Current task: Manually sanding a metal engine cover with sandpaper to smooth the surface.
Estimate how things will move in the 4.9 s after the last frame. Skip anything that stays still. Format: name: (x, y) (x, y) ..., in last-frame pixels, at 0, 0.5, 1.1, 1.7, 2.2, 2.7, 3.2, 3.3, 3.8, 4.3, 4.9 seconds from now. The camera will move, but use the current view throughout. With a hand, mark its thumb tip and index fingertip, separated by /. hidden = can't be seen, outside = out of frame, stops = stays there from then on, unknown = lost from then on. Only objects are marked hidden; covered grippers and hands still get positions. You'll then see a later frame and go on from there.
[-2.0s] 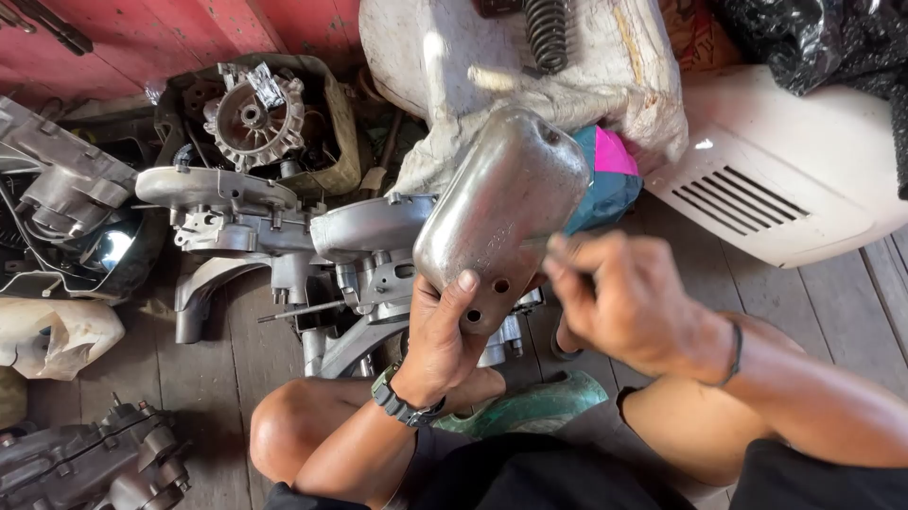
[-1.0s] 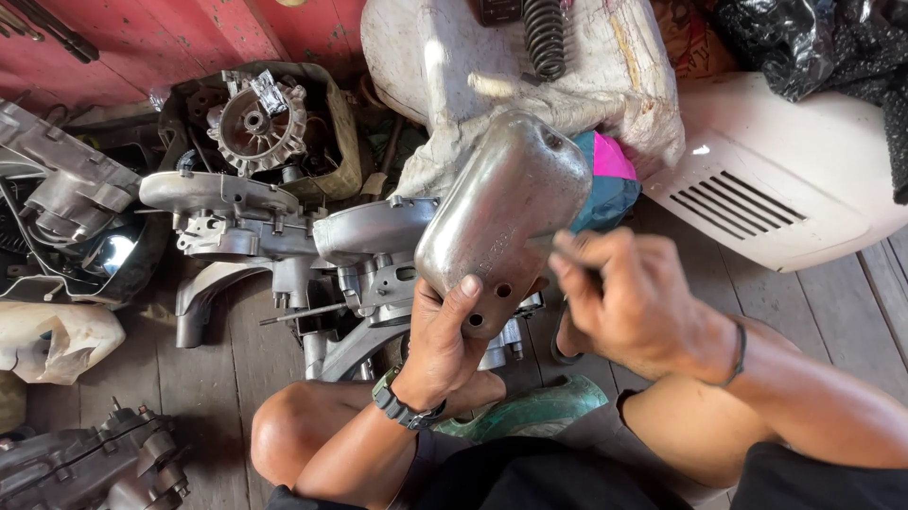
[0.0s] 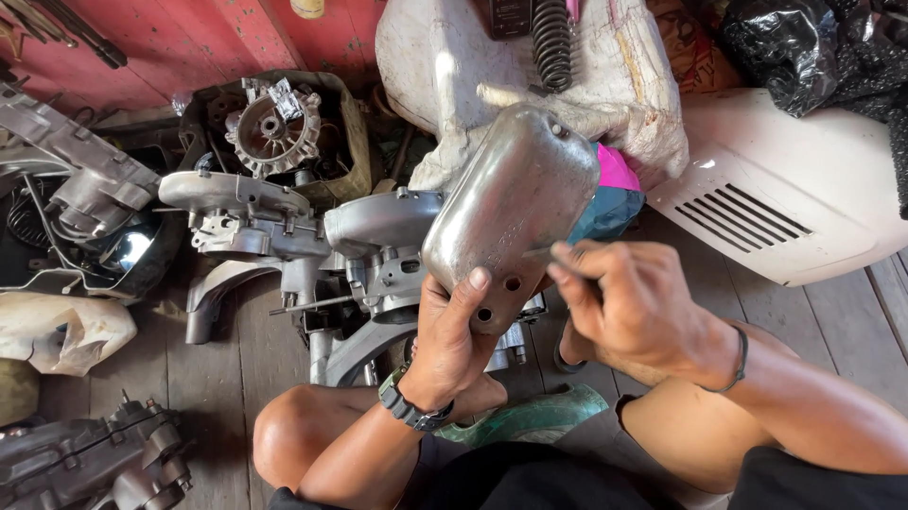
silver metal engine cover: (511, 210) (489, 211) (495, 212) (491, 213) (492, 209) (486, 214) (477, 214) (477, 214) (477, 211) (495, 224) (504, 229)
thin dark sanding strip: (548, 255) (548, 238) (532, 280) (539, 260) (536, 263) (529, 282) (523, 267) (533, 264) (526, 269) (513, 276) (512, 272)
left hand: (482, 266)/(478, 260) (459, 259)/(460, 259) (465, 264)/(460, 269) (463, 269)/(461, 268) (459, 267)/(457, 262) (454, 263)/(458, 263) (440, 257)/(444, 255) (442, 257)/(448, 251) (441, 252)/(449, 247) (435, 246)/(471, 255) (435, 241)/(467, 260)
right hand: (560, 269)/(568, 256) (559, 250)/(568, 235) (551, 283)/(554, 266) (554, 273)/(563, 255) (553, 274)/(560, 259) (546, 292)/(546, 273) (540, 283)/(543, 264) (545, 279)/(552, 259) (541, 285)/(544, 264) (524, 290)/(529, 267) (523, 283)/(528, 261)

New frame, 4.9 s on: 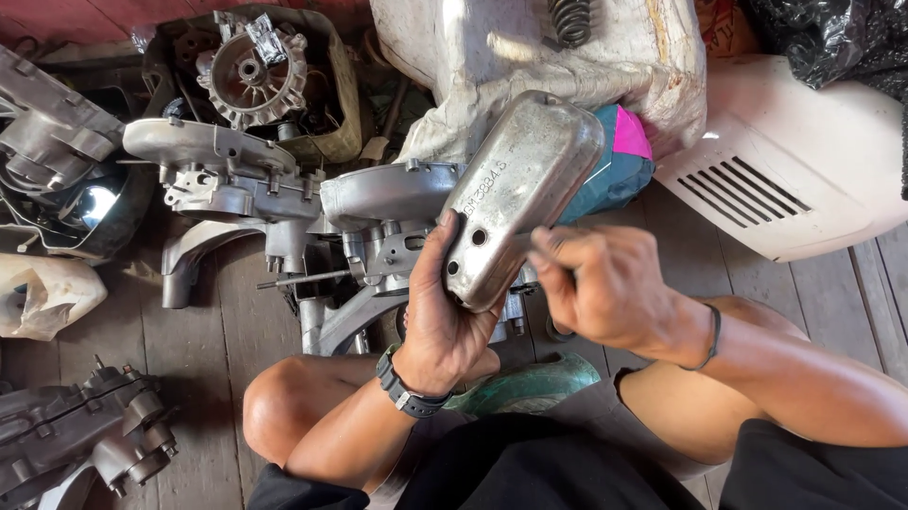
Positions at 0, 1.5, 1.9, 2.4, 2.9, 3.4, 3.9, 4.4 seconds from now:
silver metal engine cover: (522, 195) (520, 191) (515, 188) (516, 187) (532, 193) (556, 196) (585, 194) (545, 171)
thin dark sanding strip: (528, 244) (504, 274) (507, 269) (508, 267) (529, 249) (563, 229) (577, 204) (571, 221)
left hand: (446, 204)/(478, 227) (439, 205)/(470, 226) (433, 205)/(469, 223) (435, 202)/(470, 224) (447, 204)/(480, 228) (490, 215)/(480, 183) (579, 307)/(546, 179) (537, 281)/(509, 152)
right hand: (539, 255)/(546, 232) (518, 294)/(524, 275) (519, 279)/(529, 265) (519, 282)/(531, 265) (534, 262)/(545, 237) (574, 234)/(573, 212) (583, 224)/(594, 195) (577, 232)/(593, 206)

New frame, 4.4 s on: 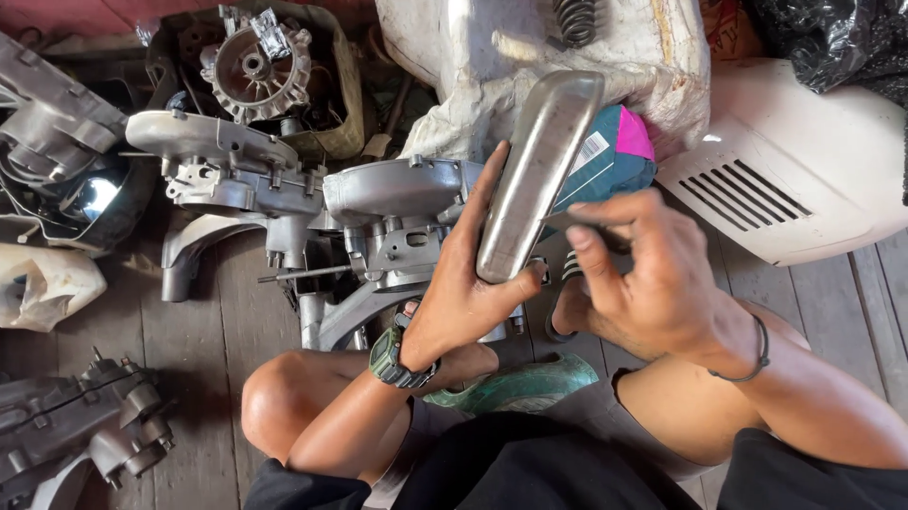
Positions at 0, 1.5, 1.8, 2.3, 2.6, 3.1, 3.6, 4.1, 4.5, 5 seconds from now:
silver metal engine cover: (541, 173) (553, 182) (555, 184) stops
thin dark sanding strip: (566, 222) (539, 238) (523, 264) (535, 247) (537, 242) (535, 251) (530, 256) (537, 245) (536, 251) (534, 254)
left hand: (531, 282)/(505, 153) (537, 287)/(515, 169) stops
right hand: (572, 233)/(588, 208) (545, 246)/(571, 251) (536, 268)/(552, 269) (545, 251)/(569, 256) (548, 248)/(572, 245) (545, 259)/(565, 256) (537, 262)/(562, 265) (546, 255)/(568, 249) (544, 258)/(570, 258) (543, 266)/(566, 264)

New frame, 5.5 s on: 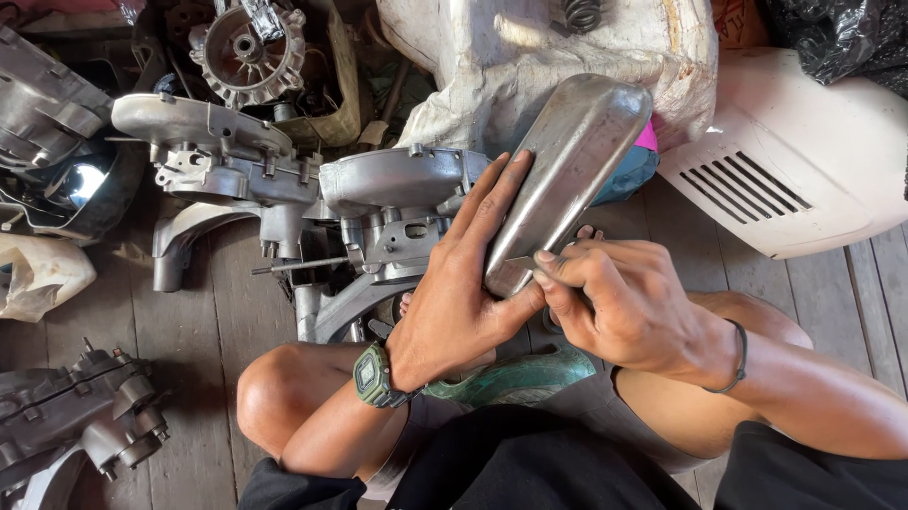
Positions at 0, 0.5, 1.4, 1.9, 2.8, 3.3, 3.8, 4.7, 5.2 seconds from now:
silver metal engine cover: (567, 178) (570, 177) (565, 177) (537, 272) (546, 216) (546, 226) (537, 223) (526, 223) (528, 222)
thin dark sanding strip: (529, 264) (535, 253) (586, 201) (532, 269) (622, 204) (600, 215) (587, 222) stops
left hand: (550, 284)/(525, 163) (551, 282)/(527, 158) (603, 308)/(535, 180) (563, 319)/(551, 240) (549, 275)/(529, 259) (551, 283)/(511, 292) (539, 278)/(502, 291) (531, 280)/(499, 287) (534, 280)/(509, 283)
right hand: (540, 274)/(564, 271) (547, 265)/(574, 266) (600, 216)/(610, 187) (562, 283)/(557, 262) (631, 216)/(665, 201) (602, 231)/(637, 205) (596, 233)/(621, 233) (589, 237)/(632, 235) (600, 229)/(630, 237)

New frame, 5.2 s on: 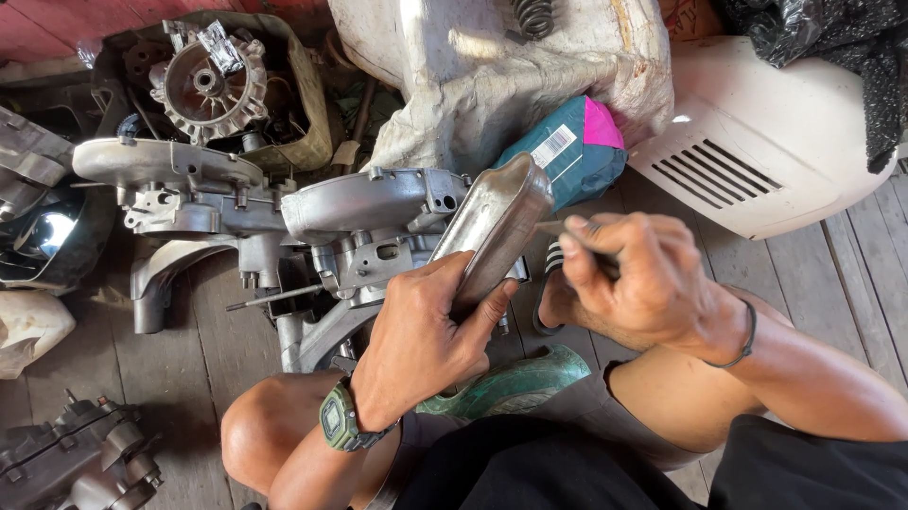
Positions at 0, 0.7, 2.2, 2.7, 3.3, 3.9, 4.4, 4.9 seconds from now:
silver metal engine cover: (494, 235) (495, 237) (504, 234) (507, 237) (506, 240) (511, 240) stops
thin dark sanding strip: (556, 228) (557, 227) (561, 220) (547, 219) (523, 253) (553, 225) (557, 220) (568, 215)
left hand: (504, 292)/(480, 297) (505, 293)/(474, 302) (511, 296)/(485, 296) (515, 295)/(483, 301) (514, 298)/(487, 301) (518, 296)/(484, 306) stops
right hand: (567, 235)/(596, 241) (565, 235)/(599, 240) (569, 228)/(604, 229) (554, 226)/(585, 219) (534, 254)/(556, 255) (555, 228)/(589, 230) (558, 224)/(593, 222) (569, 219)/(608, 226)

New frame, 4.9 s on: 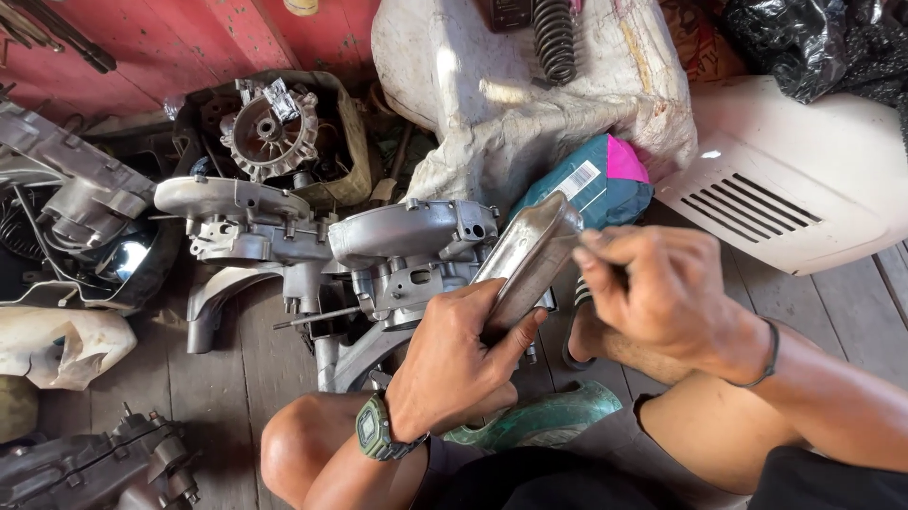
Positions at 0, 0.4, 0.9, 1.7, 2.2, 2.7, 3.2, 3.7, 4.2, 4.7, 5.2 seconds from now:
thin dark sanding strip: (572, 244) (558, 272) (551, 272) (574, 238) (573, 242) (565, 258) (576, 250) (569, 246) (539, 280) (555, 266) (555, 273)
left hand: (534, 320)/(500, 333) (533, 328)/(507, 331) (531, 325)/(505, 329) (533, 318)/(499, 331) (535, 323)/(504, 333) (534, 325)/(505, 331) (537, 326)/(507, 327) (537, 323)/(505, 333) (539, 318)/(513, 324) (534, 326)/(520, 316) (534, 330)/(516, 324)
right hand: (574, 247)/(610, 252) (562, 278)/(592, 277) (555, 274)/(582, 274) (577, 238)/(613, 246) (578, 250)/(614, 247) (571, 263)/(602, 261) (581, 252)/(611, 245) (574, 250)/(609, 250) (550, 295)/(553, 285) (555, 280)/(565, 275) (556, 278)/(566, 278)

